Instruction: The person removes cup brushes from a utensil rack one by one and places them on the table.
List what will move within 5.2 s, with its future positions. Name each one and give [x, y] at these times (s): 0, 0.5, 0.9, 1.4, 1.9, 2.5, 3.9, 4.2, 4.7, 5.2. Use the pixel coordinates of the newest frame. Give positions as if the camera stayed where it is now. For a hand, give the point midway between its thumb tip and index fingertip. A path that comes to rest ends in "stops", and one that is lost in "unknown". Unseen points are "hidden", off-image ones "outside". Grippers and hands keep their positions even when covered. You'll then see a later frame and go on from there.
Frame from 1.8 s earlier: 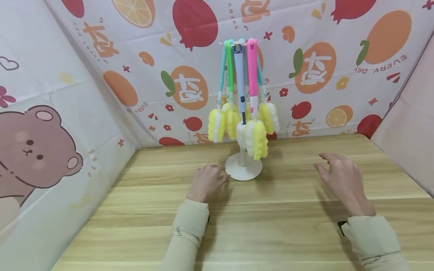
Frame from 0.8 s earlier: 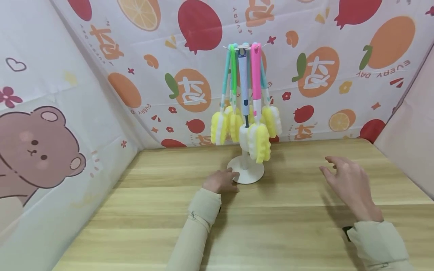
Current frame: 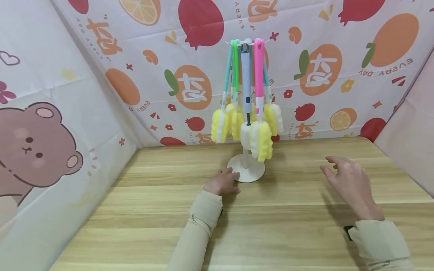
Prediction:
right hand: [315, 164] [312, 154] [303, 146] [290, 136] [283, 129] [270, 123] [250, 113] [249, 112] [246, 112] [250, 109]

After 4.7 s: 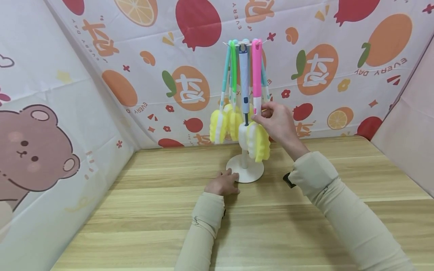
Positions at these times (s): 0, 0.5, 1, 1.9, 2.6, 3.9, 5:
pink-handled cup brush with yellow sponge: [257, 102] [261, 99] [265, 103] [282, 108] [291, 110] [305, 115] [311, 122]
right hand: [245, 112] [249, 109] [253, 112] [269, 119] [280, 119] [297, 123] [306, 129]

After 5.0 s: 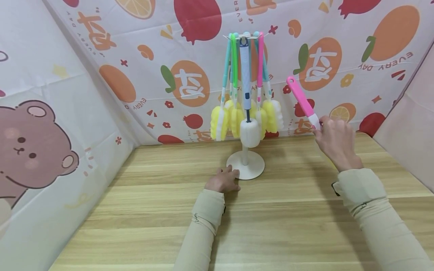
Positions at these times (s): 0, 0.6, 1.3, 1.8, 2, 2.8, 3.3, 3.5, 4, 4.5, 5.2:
pink-handled cup brush with yellow sponge: [313, 118] [318, 120] [322, 127] [324, 131] [325, 133] [329, 142] [329, 146] [330, 148] [331, 154] [331, 159] [331, 161]
right hand: [308, 126] [314, 127] [318, 133] [321, 138] [322, 139] [328, 149] [329, 153] [329, 155] [329, 159] [329, 164] [328, 164]

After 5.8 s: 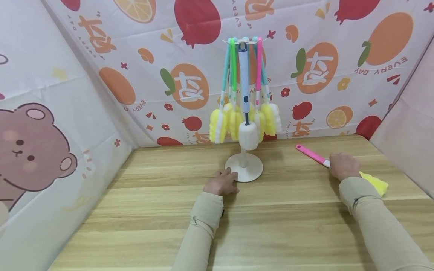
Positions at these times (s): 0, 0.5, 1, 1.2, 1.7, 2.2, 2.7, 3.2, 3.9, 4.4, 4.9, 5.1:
right hand: [325, 167] [327, 166] [328, 168] [327, 161] [316, 141] [307, 132] [302, 128] [298, 124] [289, 119] [284, 115] [273, 114] [269, 115]

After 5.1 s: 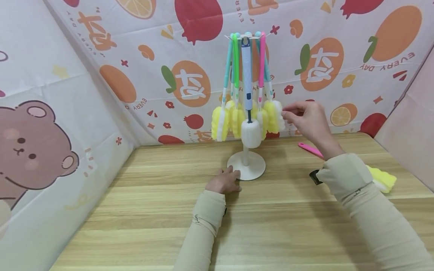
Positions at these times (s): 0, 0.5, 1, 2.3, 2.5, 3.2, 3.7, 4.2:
right hand: [272, 113] [268, 114] [262, 113] [249, 109] [247, 108] [242, 107] [238, 105] [235, 107]

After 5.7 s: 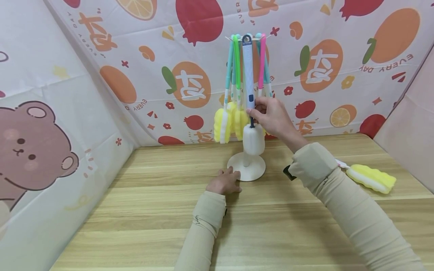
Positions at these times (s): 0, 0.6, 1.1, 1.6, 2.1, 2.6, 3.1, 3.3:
blue-handled cup brush with white sponge: [251, 97] [252, 100] [256, 102] [260, 106] [263, 108] [269, 110] [275, 111] [277, 111]
right hand: [238, 109] [238, 111] [242, 114] [246, 117] [250, 119] [256, 121] [261, 121] [262, 121]

